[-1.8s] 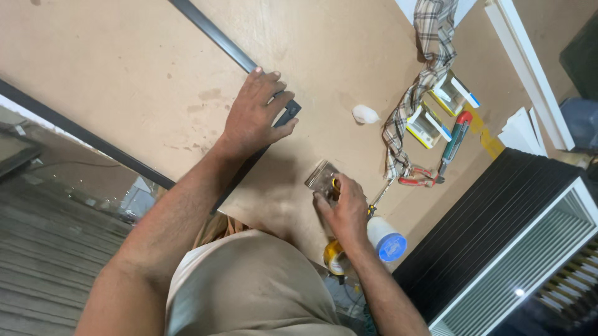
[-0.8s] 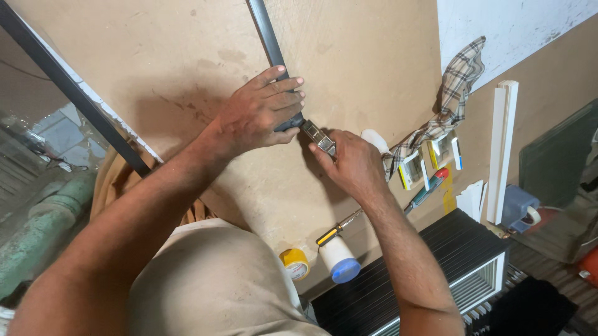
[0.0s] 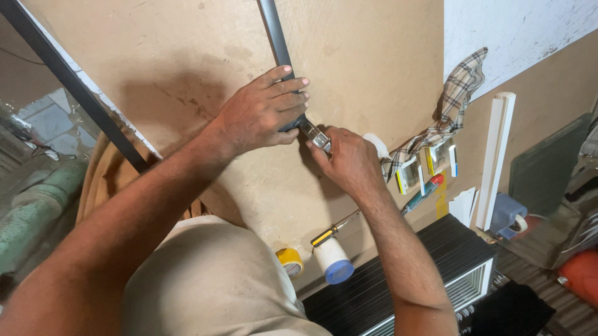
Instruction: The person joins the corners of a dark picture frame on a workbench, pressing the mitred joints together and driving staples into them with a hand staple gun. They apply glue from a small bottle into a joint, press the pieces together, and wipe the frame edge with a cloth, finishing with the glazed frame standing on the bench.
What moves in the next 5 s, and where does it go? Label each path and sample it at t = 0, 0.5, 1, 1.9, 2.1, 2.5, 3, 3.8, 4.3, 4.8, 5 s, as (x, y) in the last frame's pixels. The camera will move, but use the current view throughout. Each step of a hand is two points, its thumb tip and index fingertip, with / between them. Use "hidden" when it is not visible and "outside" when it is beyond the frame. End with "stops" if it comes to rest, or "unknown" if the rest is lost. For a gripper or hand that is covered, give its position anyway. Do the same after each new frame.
dark rectangular picture frame: (161, 70) (158, 65) (153, 58) outside outside outside outside outside outside outside outside
metal staple gun with yellow trim: (319, 139) (318, 136) (324, 175) (290, 206) (288, 214) (288, 214) (288, 214) (288, 214) (288, 214) (271, 211) (221, 207)
left hand: (295, 129)/(302, 108) (293, 131)/(301, 109) (250, 160)/(252, 127) (255, 150)/(268, 118) (191, 178)/(222, 158) (204, 164)/(219, 157) (211, 172)/(240, 166) (224, 179)/(248, 174) (223, 175)/(245, 171) (222, 172)/(259, 163) (221, 173)/(260, 163)
right hand: (311, 145)/(329, 150) (308, 138)/(321, 142) (310, 189)/(332, 183) (272, 213)/(295, 218) (243, 198)/(259, 193) (240, 184)/(247, 179) (231, 182)/(240, 177) (232, 184)/(246, 184) (231, 181)/(235, 182) (249, 220)/(268, 222) (215, 207)/(222, 220)

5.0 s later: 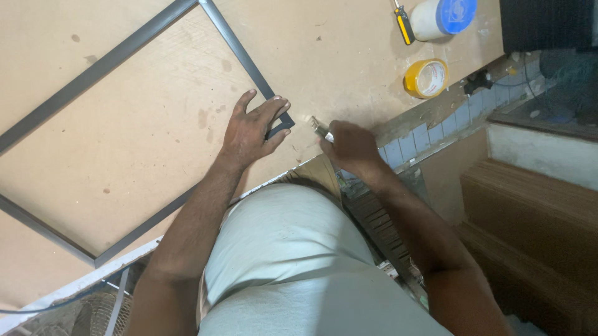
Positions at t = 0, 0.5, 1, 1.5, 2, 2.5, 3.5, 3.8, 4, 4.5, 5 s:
dark rectangular picture frame: (136, 126) (138, 122) (137, 124) (137, 122) (134, 123) (130, 128) (142, 154) (120, 152) (117, 139) (177, 109) (184, 114)
metal staple gun with yellow trim: (325, 133) (306, 135) (306, 136) (326, 129) (305, 133) (303, 133) (346, 110) (346, 110) (346, 110) (348, 102) (358, 102)
left hand: (288, 133)/(282, 101) (287, 132)/(284, 102) (287, 132)/(284, 102) (288, 131)/(286, 103) (288, 131)/(284, 102) (288, 130)/(284, 100) (57, 239)/(68, 238) (108, 281)/(120, 266) (168, 259)/(169, 240) (274, 165)/(286, 162) (308, 112)/(293, 77)
right hand: (320, 140)/(336, 135) (300, 144)/(318, 143) (299, 141)/(313, 140) (316, 136)/(334, 134) (299, 141)/(317, 139) (294, 136)/(310, 133) (263, 88)/(267, 81) (198, 48)/(200, 17) (243, 93)/(236, 64) (351, 125)/(358, 92) (359, 111)/(368, 101)

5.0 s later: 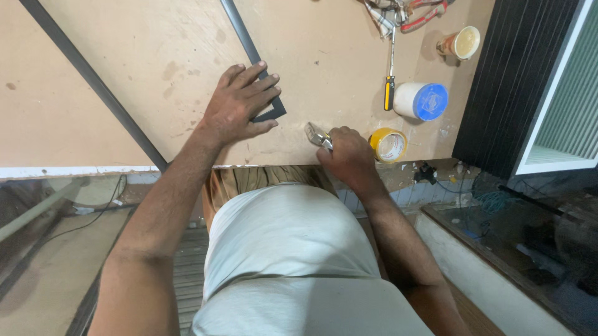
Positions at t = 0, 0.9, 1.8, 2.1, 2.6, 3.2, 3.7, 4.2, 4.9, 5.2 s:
dark rectangular picture frame: (149, 61) (163, 75) (163, 62) (161, 63) (105, 71) (115, 44) (120, 52) (122, 52) (108, 41) (54, 33)
metal staple gun with yellow trim: (322, 139) (296, 120) (342, 116) (340, 115) (327, 115) (315, 135) (294, 132) (293, 134) (330, 121) (335, 122)
left hand: (275, 124)/(277, 87) (278, 117)/(276, 92) (135, 122)/(91, 108) (158, 142)/(142, 139) (213, 137)/(220, 143) (269, 132)/(264, 103) (275, 124)/(281, 101) (275, 125)/(281, 101) (206, 135)/(198, 118) (161, 127)/(145, 107)
right hand: (320, 148)/(332, 143) (289, 130)/(310, 132) (282, 130)/(294, 100) (275, 126)/(273, 103) (308, 106)/(314, 83) (314, 145)/(324, 142) (283, 138)/(303, 146) (281, 135)/(300, 140) (307, 132)/(330, 117) (302, 134)/(326, 115)

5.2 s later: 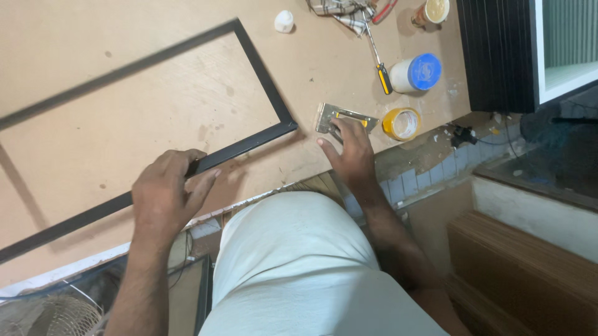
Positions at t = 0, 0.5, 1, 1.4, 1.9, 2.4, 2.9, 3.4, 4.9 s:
dark rectangular picture frame: (131, 135) (145, 151) (165, 138) (138, 102) hidden hidden hidden hidden hidden
left hand: (213, 173)/(197, 163) (221, 184)/(213, 163) (254, 175)/(247, 161) (246, 171)/(235, 154) (228, 196)/(155, 176) unknown
right hand: (319, 141)/(333, 118) (304, 149)/(307, 133) (303, 141)/(306, 128) (293, 138)/(300, 128) unknown

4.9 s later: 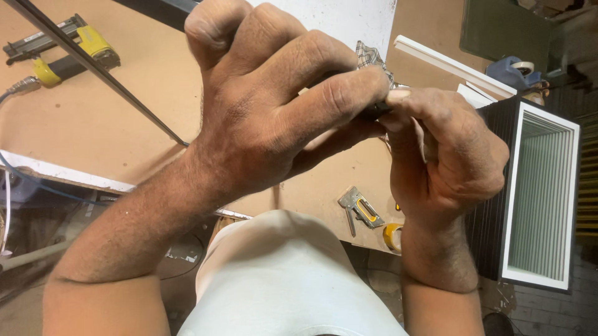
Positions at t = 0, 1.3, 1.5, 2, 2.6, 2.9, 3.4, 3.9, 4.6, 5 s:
dark rectangular picture frame: (178, 65) (219, 109) (188, 125) (242, 147) (240, 154) stops
left hand: (359, 135)/(369, 87) (183, 99)/(187, 78) (221, 143)/(229, 137) (280, 213)/(281, 202) (284, 212)/(281, 205) (312, 201)/(311, 178) (312, 199)/(312, 181) stops
right hand: (387, 114)/(406, 99) (353, 97)/(383, 89) (335, 141)/(347, 141) (321, 197)/(324, 192) (310, 195)/(312, 181) (312, 195)/(312, 174) (315, 193)/(314, 177) (316, 194)/(316, 179) (317, 194)/(320, 190) (318, 192)/(320, 191)

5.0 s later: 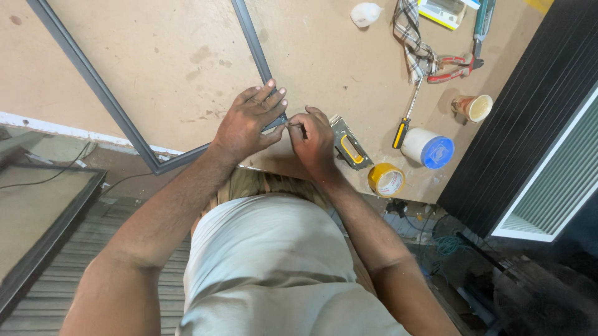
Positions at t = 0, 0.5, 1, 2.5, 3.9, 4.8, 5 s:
dark rectangular picture frame: (159, 63) (165, 66) (173, 75) (182, 82) (179, 78) (146, 47) (144, 45)
small white glue bottle: (365, 15) (365, 15) (365, 15) (306, 119) (339, 86) (341, 76) (341, 76)
right hand: (293, 121)/(295, 122) (302, 108)/(313, 95) (342, 16)/outside (306, 126)/(304, 110) (331, 89)/(340, 72) (290, 122)/(288, 115) (289, 121)/(289, 116)

